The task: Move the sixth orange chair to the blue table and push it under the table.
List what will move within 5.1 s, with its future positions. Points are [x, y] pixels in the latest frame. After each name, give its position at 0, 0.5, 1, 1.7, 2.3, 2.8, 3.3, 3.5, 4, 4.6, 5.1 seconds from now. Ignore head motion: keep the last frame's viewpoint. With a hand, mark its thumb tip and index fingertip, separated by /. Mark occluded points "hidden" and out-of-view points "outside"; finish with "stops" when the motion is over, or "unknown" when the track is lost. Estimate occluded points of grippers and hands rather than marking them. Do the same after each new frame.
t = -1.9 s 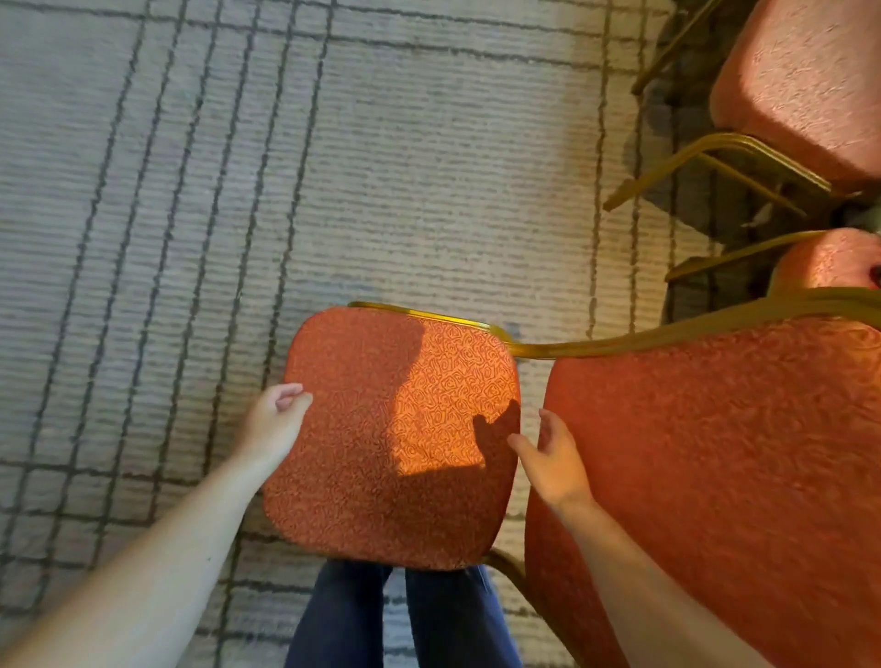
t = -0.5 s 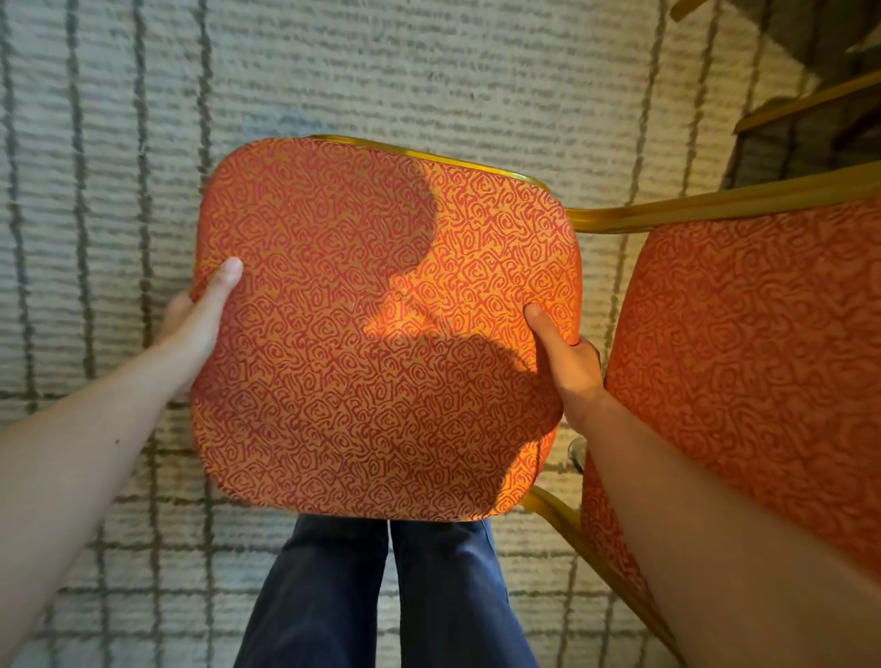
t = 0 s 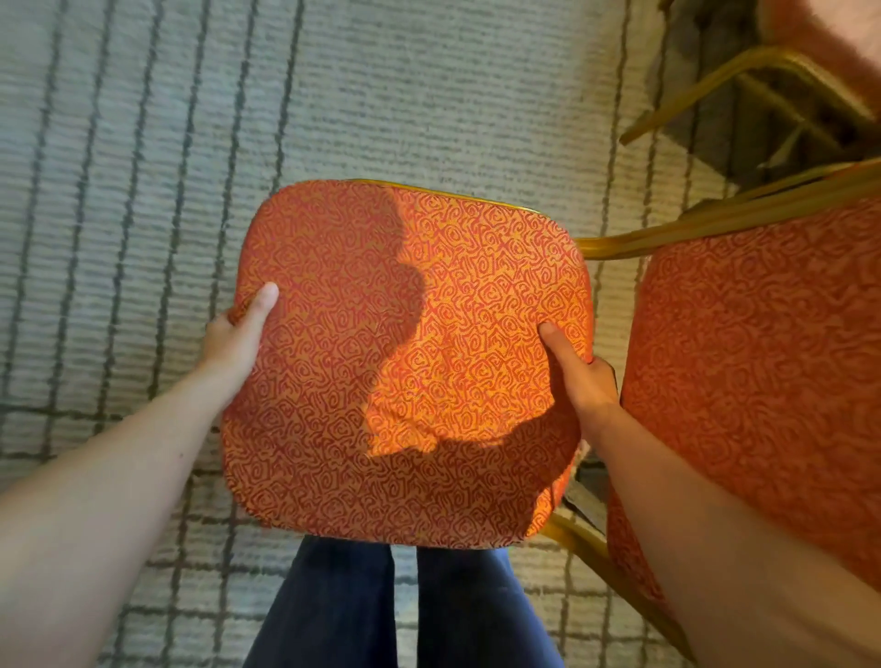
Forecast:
orange banquet chair with gold frame: [410, 365] [423, 367] [439, 339] [392, 72] outside outside outside outside outside outside outside
left hand: [268, 288]/[263, 313] [89, 137]/[149, 240] outside/[60, 154] outside outside outside outside outside outside outside outside
right hand: [542, 328]/[546, 346] [720, 256]/[695, 309] [851, 171]/[768, 241] outside/[669, 13] outside outside outside outside outside outside outside

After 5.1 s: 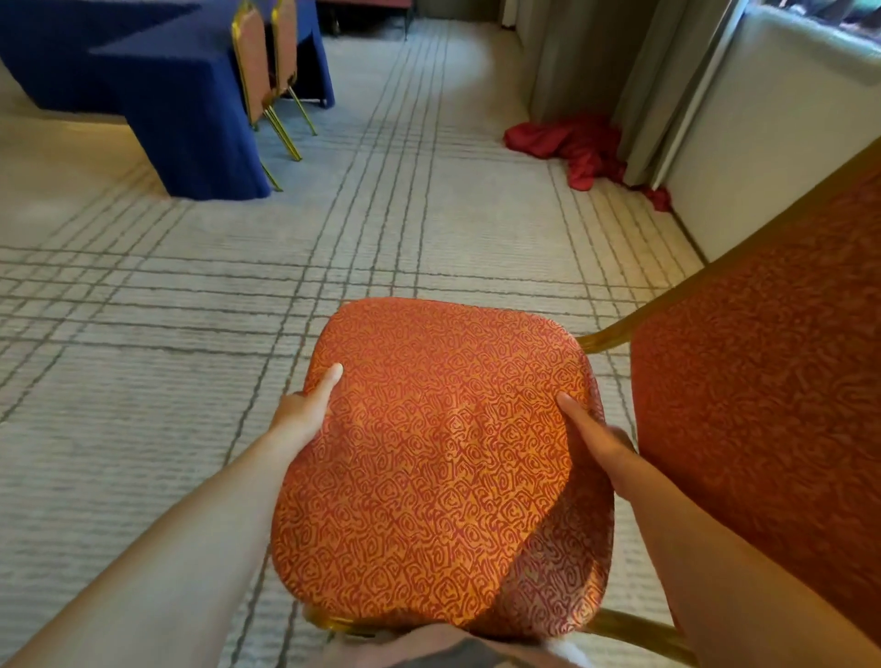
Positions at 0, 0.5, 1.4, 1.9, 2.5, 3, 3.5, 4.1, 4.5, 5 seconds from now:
orange banquet chair with gold frame: [447, 457] [428, 279] [391, 137] [390, 99] [387, 58] [385, 40] [366, 20] [363, 10] [349, 11] [340, 24]
left hand: [335, 362]/[321, 402] [348, 205]/[334, 248] [342, 83]/[335, 116] [348, 57]/[348, 81] [352, 18]/[349, 40] [353, 7]/[352, 26] outside/[335, 5] outside outside/[321, 2] outside/[316, 11]
right hand: [557, 391]/[562, 419] [496, 212]/[508, 248] [433, 91]/[448, 126] [424, 57]/[436, 93] [419, 28]/[427, 50] [409, 8]/[419, 35] outside/[399, 23] outside/[391, 5] outside/[376, 8] [361, 7]/[365, 18]

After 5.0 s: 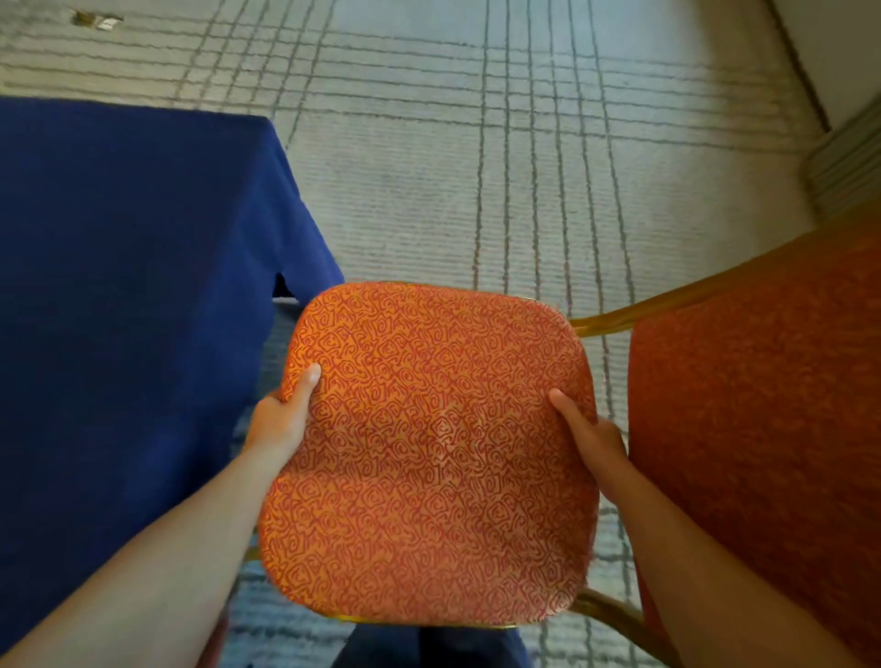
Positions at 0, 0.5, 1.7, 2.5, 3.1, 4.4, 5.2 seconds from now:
orange banquet chair with gold frame: [434, 452] [437, 426] [454, 426] [454, 426] [454, 426] [454, 426] [444, 419]
left hand: [313, 360]/[311, 394] [357, 370]/[351, 396] [402, 395]/[381, 376] [451, 366]/[425, 346] [623, 443]/[569, 412] [624, 466]/[612, 478] [608, 501]/[602, 524]
right hand: [554, 390]/[559, 409] [514, 390]/[526, 405] [517, 406]/[534, 392] [563, 358]/[576, 313] [813, 412]/[798, 303] [673, 346]/[635, 323] [608, 338]/[603, 325]

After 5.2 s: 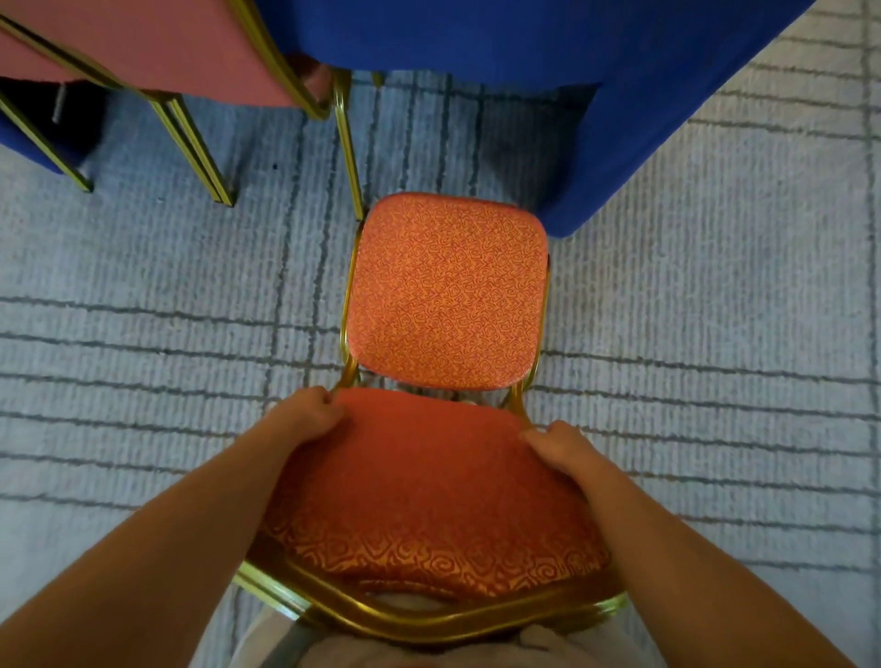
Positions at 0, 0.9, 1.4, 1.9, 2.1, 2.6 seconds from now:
orange banquet chair with gold frame: [446, 292] [444, 276] [462, 182] [470, 138] [469, 151] [492, 195]
left hand: [344, 403]/[326, 401] [333, 375]/[297, 382] [346, 256]/[313, 272] [387, 94]/[349, 128] [399, 86]/[356, 124] [405, 46]/[371, 69]
right hand: [518, 432]/[537, 439] [511, 412]/[516, 445] [527, 291]/[532, 331] [559, 113]/[562, 158] [566, 81]/[571, 115] [566, 46]/[569, 65]

